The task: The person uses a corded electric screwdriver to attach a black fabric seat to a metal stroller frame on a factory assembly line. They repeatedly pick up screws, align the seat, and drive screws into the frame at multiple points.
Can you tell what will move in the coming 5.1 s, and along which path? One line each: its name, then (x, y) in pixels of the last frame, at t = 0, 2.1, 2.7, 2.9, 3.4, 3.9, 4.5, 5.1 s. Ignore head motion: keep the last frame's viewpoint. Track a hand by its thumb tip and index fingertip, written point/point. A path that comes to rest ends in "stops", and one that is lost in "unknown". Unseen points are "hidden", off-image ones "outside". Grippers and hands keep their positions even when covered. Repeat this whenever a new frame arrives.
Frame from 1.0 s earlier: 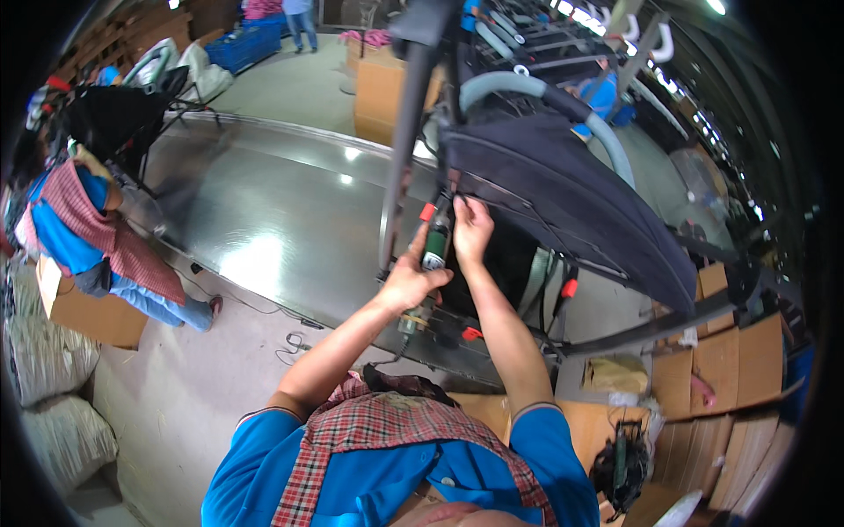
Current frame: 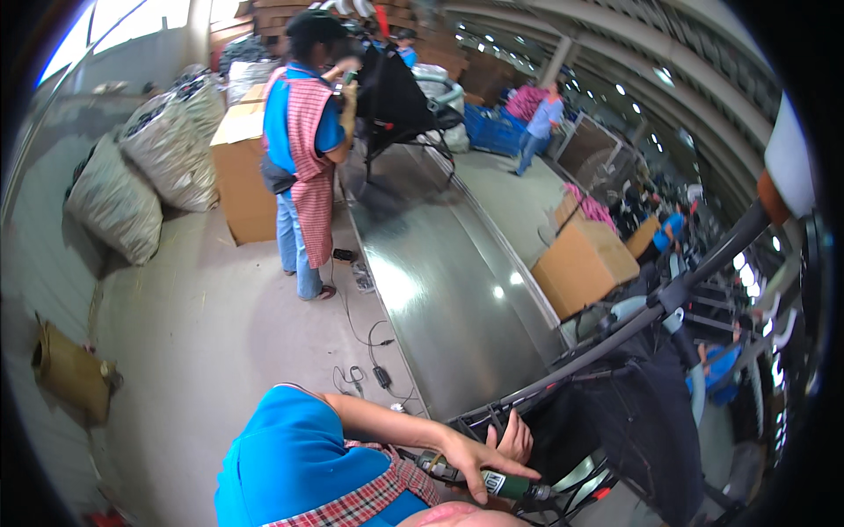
green corded electric screwdriver: (493, 482) (446, 501) (422, 417) (399, 386) (420, 402) (442, 401) stops
small black clip with screw: hidden hidden (527, 431) (526, 411) (517, 400) stops
left hand: (475, 504)/(537, 476) (452, 518)/(480, 503) (418, 427)/(468, 408) (396, 393)/(439, 375) (421, 409)/(457, 391) (446, 413)/(479, 389) stops
right hand: (490, 431)/(514, 414) outside (527, 431)/(533, 432) (523, 411)/(528, 414) (519, 401)/(522, 400) stops

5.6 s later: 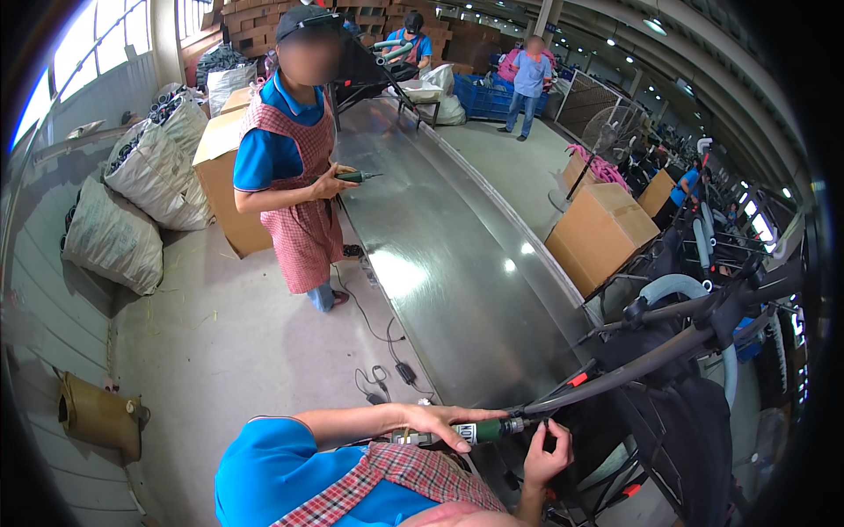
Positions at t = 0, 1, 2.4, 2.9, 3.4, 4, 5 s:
green corded electric screwdriver: (464, 433) (460, 437) (466, 443) (478, 453) (516, 463) (512, 498) (547, 505)
small black clip with screw: (546, 422) hidden (563, 436) (577, 457) hidden hidden hidden
left hand: (467, 452)/(506, 412) (462, 456)/(502, 421) (460, 462)/(521, 430) (465, 471)/(535, 441) (487, 476)/(559, 440) (493, 513)/(555, 468) (537, 526)/(583, 478)

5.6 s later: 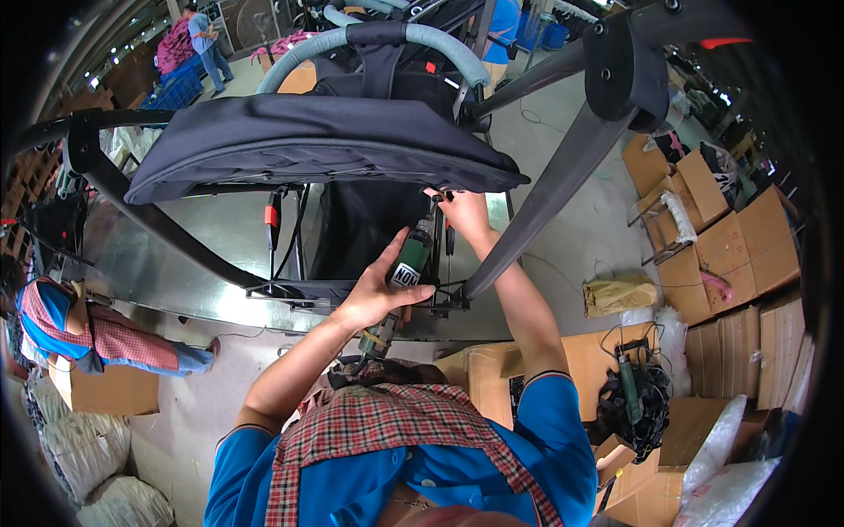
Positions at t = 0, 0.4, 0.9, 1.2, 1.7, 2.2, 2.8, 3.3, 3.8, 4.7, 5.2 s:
green corded electric screwdriver: (405, 274) (410, 269) (413, 272) (414, 274) (416, 272) (414, 275) (413, 274) (414, 270) (419, 266) (298, 334) (272, 252)
stroller frame with black fabric seat: (356, 174) (356, 174) (356, 174) (356, 174) (356, 174) (356, 174) (356, 174) (356, 174) (356, 174) (356, 174) (385, 162)
left hand: (430, 292)/(406, 229) (437, 287)/(410, 228) (439, 289)/(410, 230) (439, 290)/(410, 230) (439, 288)/(411, 231) (438, 291)/(408, 231) (437, 293)/(410, 231) (436, 285)/(409, 230) (434, 282)/(413, 230) (276, 346)/(315, 277) (281, 221)/(285, 228)
right hand: (427, 194)/(434, 180) (431, 198)/(437, 180) (444, 198)/(449, 198) (445, 195)/(452, 200) (447, 200)/(448, 195) (446, 200)/(449, 195) (446, 199)/(448, 191) (446, 199)/(445, 193) (442, 191)/(443, 184) (458, 191)/(466, 176) (477, 210)/(468, 214)

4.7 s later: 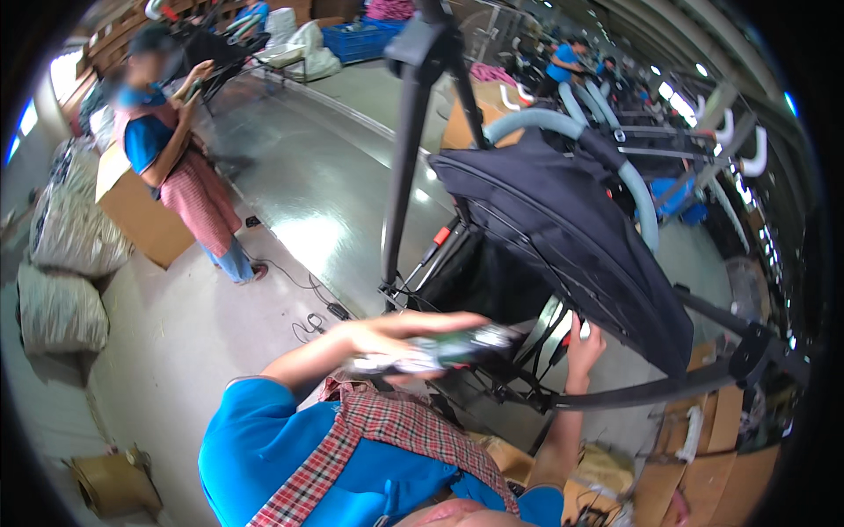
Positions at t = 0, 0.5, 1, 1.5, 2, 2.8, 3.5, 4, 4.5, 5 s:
green corded electric screwdriver: (435, 353) (408, 252) (423, 250) (389, 323) (354, 397) (312, 295) (307, 255) (283, 260) (282, 312) (385, 330)
stroller frame with black fabric seat: (541, 250) (545, 257) (546, 245) (487, 299) (511, 282) stops
small black clip with screw: hidden hidden hidden hidden hidden (566, 377) (449, 204) (440, 201) (382, 228) (464, 288)
left hand: (420, 353)/(474, 318) (439, 236)/(429, 241) (464, 233)/(455, 246) (361, 252)/(367, 257) (384, 404)/(383, 401) (300, 311)/(333, 259) (274, 290)/(373, 223) (232, 284)/(371, 228) (252, 344)/(331, 259) (362, 348)/(422, 299)
right hand: (575, 316)/(589, 309) (578, 340)/(568, 337) (585, 322)/(576, 328) (578, 399)/(571, 397) (515, 484)/(522, 484) (563, 379)/(571, 370) (449, 220)/(451, 192) (474, 255)/(521, 186) (442, 265)/(463, 229) (516, 317)/(526, 307)

